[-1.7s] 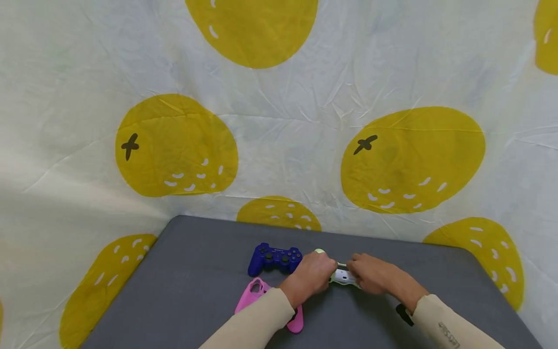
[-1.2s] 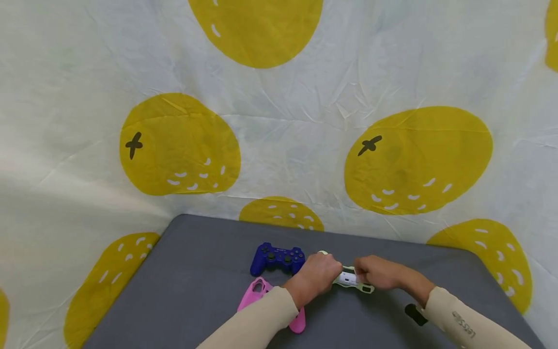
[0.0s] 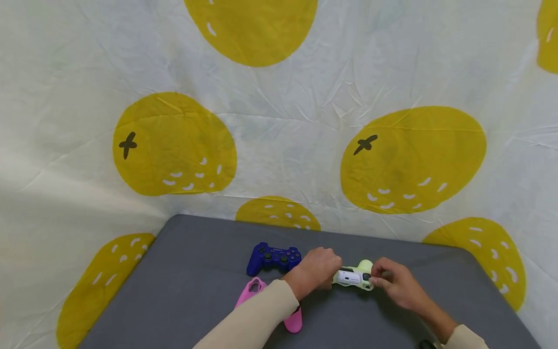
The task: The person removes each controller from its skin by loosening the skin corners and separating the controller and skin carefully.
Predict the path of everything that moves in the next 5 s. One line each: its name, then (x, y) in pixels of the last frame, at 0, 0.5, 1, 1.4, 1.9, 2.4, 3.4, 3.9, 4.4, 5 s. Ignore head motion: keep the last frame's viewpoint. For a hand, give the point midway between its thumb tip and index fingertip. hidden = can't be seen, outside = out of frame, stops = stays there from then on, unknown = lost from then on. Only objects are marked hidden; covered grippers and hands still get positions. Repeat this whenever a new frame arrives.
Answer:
light green controller skin: (364, 271) (360, 266) (359, 266) (360, 261) (360, 261) (363, 264) (362, 258) stops
left hand: (338, 280) (339, 280) (340, 280) (340, 279) (341, 279) (340, 280) (348, 281) (353, 281) (349, 276) (355, 280)
right hand: (377, 281) (368, 286) (366, 284) (369, 280) (370, 281) (384, 286) (367, 279) stops

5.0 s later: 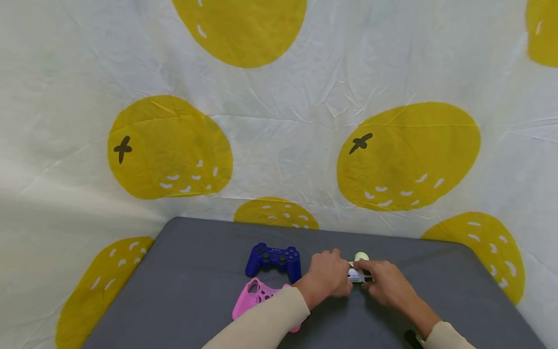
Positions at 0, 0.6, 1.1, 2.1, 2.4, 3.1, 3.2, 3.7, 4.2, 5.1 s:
light green controller skin: (360, 257) (361, 258) (361, 260) (361, 259) (361, 260) (327, 259) stops
left hand: (352, 280) (343, 277) (331, 277) (344, 282) (343, 282) (327, 276) (325, 275) (320, 276) (328, 289) (337, 272)

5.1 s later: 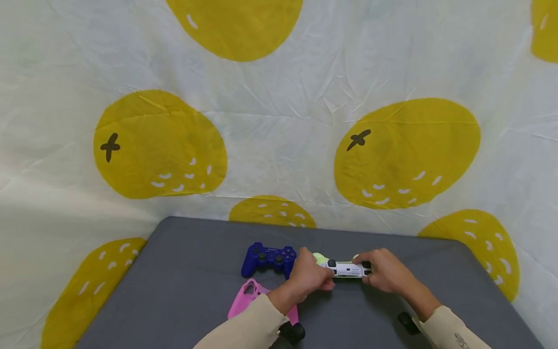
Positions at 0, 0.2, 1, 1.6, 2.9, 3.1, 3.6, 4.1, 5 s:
white game controller: (347, 269) (344, 268) (345, 266) (347, 261) (349, 250) (349, 250) (348, 248) stops
light green controller skin: (321, 260) (319, 261) (346, 274) (348, 270) (348, 259) (348, 259) (347, 257) stops
left hand: (335, 272) (330, 270) (339, 268) (339, 260) (341, 244) (340, 243) (339, 241) (338, 239) (335, 235)
right hand: (365, 275) (363, 273) (364, 270) (366, 265) (373, 254) (373, 252) (375, 248) (374, 249) (373, 254)

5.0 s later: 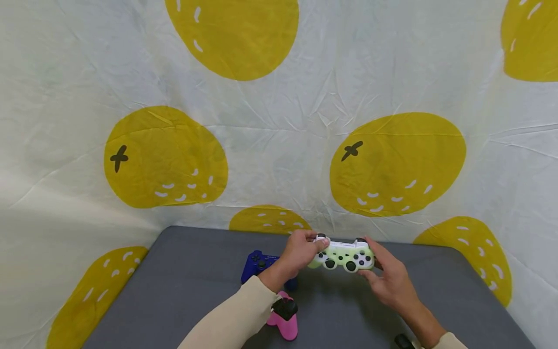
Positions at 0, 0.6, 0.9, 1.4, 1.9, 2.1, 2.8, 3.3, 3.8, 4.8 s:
white game controller: (342, 249) (345, 249) (346, 248) (346, 248) (345, 249) (344, 249) (342, 255) (341, 257) (341, 261) (338, 265)
light green controller skin: (341, 258) (346, 257) (346, 256) (346, 254) (346, 254) (345, 255) (343, 261) (342, 263) (341, 266) (338, 271)
left hand: (331, 240) (336, 249) (333, 249) (334, 248) (334, 251) (334, 252) (333, 259) (333, 263) (332, 267) (329, 272)
right hand: (368, 258) (372, 257) (372, 256) (372, 254) (369, 255) (369, 256) (366, 260) (365, 263) (363, 267) (361, 271)

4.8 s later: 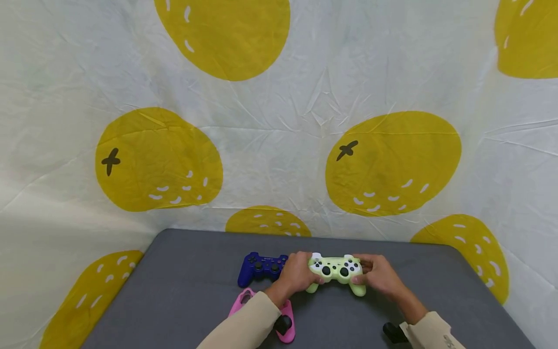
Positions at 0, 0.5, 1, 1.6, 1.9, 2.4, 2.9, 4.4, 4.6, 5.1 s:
right hand: (358, 270) (356, 272) (358, 273) (358, 273) (357, 271) (358, 271) (359, 270) (358, 273) (358, 272) (344, 265)

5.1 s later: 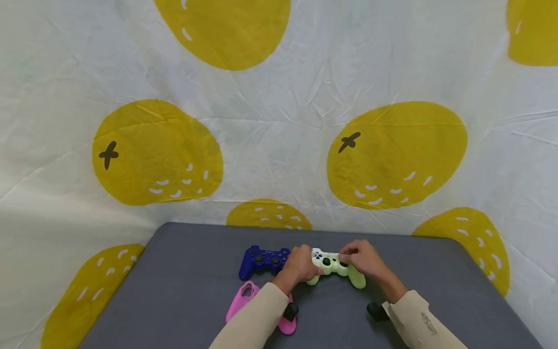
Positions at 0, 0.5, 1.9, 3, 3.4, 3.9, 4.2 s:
white game controller: (332, 258) (332, 258) (330, 258) (319, 256) (320, 256) (325, 256) (332, 257)
right hand: (345, 259) (349, 258) (340, 260) (336, 258) (336, 270) (334, 266) (349, 271)

